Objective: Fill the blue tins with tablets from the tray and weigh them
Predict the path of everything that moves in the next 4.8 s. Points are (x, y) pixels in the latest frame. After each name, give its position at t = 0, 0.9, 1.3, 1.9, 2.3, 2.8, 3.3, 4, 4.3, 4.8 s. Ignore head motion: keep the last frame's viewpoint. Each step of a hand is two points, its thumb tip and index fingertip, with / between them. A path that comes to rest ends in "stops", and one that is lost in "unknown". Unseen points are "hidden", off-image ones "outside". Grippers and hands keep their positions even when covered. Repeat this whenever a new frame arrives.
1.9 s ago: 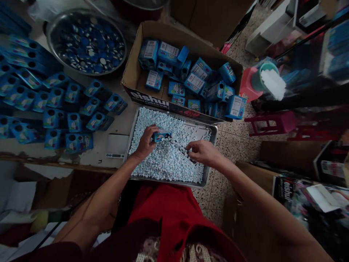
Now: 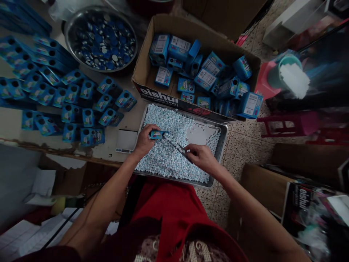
metal scoop: (177, 147) (203, 152) (198, 147) (186, 144) (187, 143) (192, 151) (196, 148) (177, 141) (180, 146) (197, 147)
blue tin: (158, 135) (151, 134) (99, 132) (99, 127) stops
blue tin: (250, 105) (250, 105) (250, 105) (250, 105) (250, 105) (250, 101) (175, 124) (174, 128) (174, 126) (170, 129)
left hand: (155, 138)/(159, 131) (150, 140)/(144, 133) (107, 137)/(93, 135) (176, 152)/(170, 140) (200, 131)/(200, 128) (256, 103)/(246, 93) (171, 126)/(173, 121) (168, 134)/(171, 127) (168, 136)/(182, 128) (166, 128)/(177, 126)
right hand: (189, 154)/(183, 152) (206, 163)/(206, 160) (205, 159)/(204, 153) (187, 160)/(185, 153) (187, 158)/(186, 150) (193, 164)/(191, 157) (205, 166)/(200, 159) (179, 147)/(179, 143) (184, 159)/(185, 155) (198, 162)/(196, 158)

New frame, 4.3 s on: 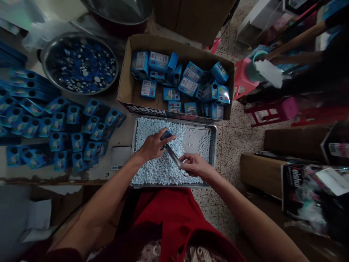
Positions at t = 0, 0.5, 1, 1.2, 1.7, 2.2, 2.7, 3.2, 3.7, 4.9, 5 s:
metal scoop: (173, 156) (192, 150) (178, 147) (177, 148) (172, 155) (171, 158) (187, 149) (180, 153) (181, 154) (197, 146) (195, 139)
blue tin: (166, 136) (163, 139) (160, 146) (154, 142) (157, 145) (159, 146) (160, 139) (168, 137) (165, 140) (162, 138) (165, 137)
left hand: (162, 147)/(173, 137) (159, 139)/(168, 136) (157, 148)/(162, 142) (151, 143)/(153, 138) (151, 145)/(155, 142) (150, 148)/(156, 143) (160, 144)/(156, 139) (169, 140)/(165, 135) (159, 144)/(164, 137) (164, 141)/(159, 134) (167, 141)/(160, 135)
right hand: (179, 168)/(179, 164) (195, 165)/(193, 161) (180, 157)/(177, 151) (182, 163)/(179, 157) (182, 167)/(177, 163) (180, 167)/(175, 165) (190, 163)/(189, 160) (185, 164)/(182, 158) (191, 165)/(185, 161) (201, 156)/(200, 152) (198, 150)/(198, 148)

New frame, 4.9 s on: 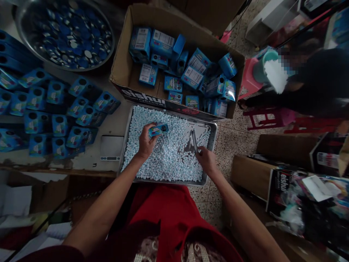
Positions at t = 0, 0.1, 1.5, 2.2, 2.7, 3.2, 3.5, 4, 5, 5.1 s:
metal scoop: (195, 143) (194, 135) (172, 153) (175, 152) (178, 151) (178, 149) (195, 143) (176, 139) (188, 146) (189, 143)
blue tin: (158, 131) (161, 130) (156, 139) (145, 145) (146, 137) (111, 111) (113, 110) stops
blue tin: (216, 86) (216, 86) (216, 86) (216, 86) (216, 86) (216, 86) (216, 86) (216, 86) (211, 72) (211, 70)
left hand: (160, 134)/(156, 126) (163, 135)/(157, 127) (152, 142)/(155, 136) (145, 149)/(140, 142) (148, 143)/(142, 136) (116, 121)/(97, 113) (147, 129)/(146, 124) (170, 131)/(169, 127) unknown
right hand: (199, 153)/(197, 150) (196, 147)/(195, 145) (184, 163)/(178, 161) (186, 156)/(180, 153) (192, 157)/(187, 155) (189, 158)/(186, 155) (201, 156)/(199, 155) (175, 150)/(173, 146) (187, 158)/(188, 158) (189, 158)/(189, 158)

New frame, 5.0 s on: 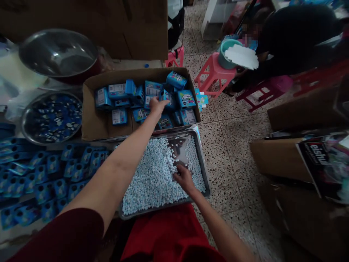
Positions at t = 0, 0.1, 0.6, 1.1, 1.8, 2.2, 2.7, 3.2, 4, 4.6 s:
metal scoop: (173, 163) (172, 160) (157, 173) (147, 178) (156, 176) (169, 162) (162, 167) (153, 172) (177, 147) (154, 170)
blue tin: (158, 97) (156, 97) (139, 163) (133, 168) (135, 168) (148, 159) (139, 156) (139, 164) (130, 168) (124, 170)
right hand: (176, 176)/(177, 176) (177, 176)/(176, 175) (171, 185)/(169, 185) (156, 185)/(154, 182) (167, 186)/(165, 182) (174, 175)/(172, 174) (169, 179)/(166, 174) (163, 183)/(161, 178) (183, 160)/(183, 158) (165, 177)/(161, 174)

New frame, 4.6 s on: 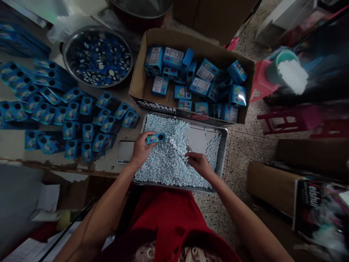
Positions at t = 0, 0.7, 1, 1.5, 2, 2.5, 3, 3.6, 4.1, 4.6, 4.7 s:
metal scoop: (179, 150) (182, 154) (189, 156) (205, 152) (186, 140) (198, 155) (194, 154) (176, 147) (195, 154) (190, 153) (189, 153)
blue tin: (155, 138) (163, 143) (160, 143) (131, 121) (134, 114) stops
blue tin: (200, 87) (200, 87) (200, 87) (200, 87) (200, 87) (187, 89) (171, 131) (163, 135) (163, 135) (176, 134) (174, 133)
left hand: (155, 142)/(155, 135) (162, 147)/(163, 140) (162, 148)/(160, 140) (135, 123)/(124, 120) (199, 93)/(202, 84) (192, 90)/(190, 72) (170, 137)/(176, 122) (163, 143)/(172, 135) (167, 138)/(162, 131) (179, 137)/(174, 130) (176, 136)/(173, 130)
right hand: (189, 160)/(184, 156) (194, 159)/(188, 160) (205, 166)/(200, 166) (210, 167)/(207, 166) (183, 154)/(181, 151) (203, 168)/(199, 164) (207, 167)/(198, 164) (184, 156)/(182, 154) (198, 167)/(197, 164) unknown

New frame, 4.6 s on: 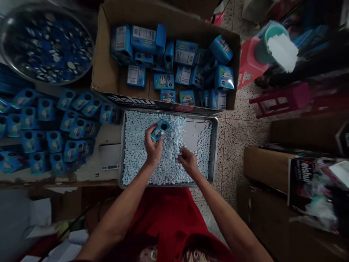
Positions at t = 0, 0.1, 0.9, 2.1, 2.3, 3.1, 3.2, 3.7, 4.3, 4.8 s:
metal scoop: (179, 149) (177, 149) (175, 145) (161, 146) (159, 150) (173, 155) (179, 153) (173, 146) (169, 155) (182, 157)
blue tin: (160, 131) (157, 130) (157, 134) (130, 138) (137, 138) (141, 136) (140, 135) (163, 129) (150, 145) (144, 148)
left hand: (163, 134)/(156, 127) (159, 134)/(154, 127) (153, 138)/(158, 130) (133, 141)/(128, 134) (136, 142)/(136, 134) (143, 140)/(139, 131) (145, 139)/(139, 131) (164, 133)/(159, 126) (150, 149)/(151, 141) (146, 152)/(144, 144)

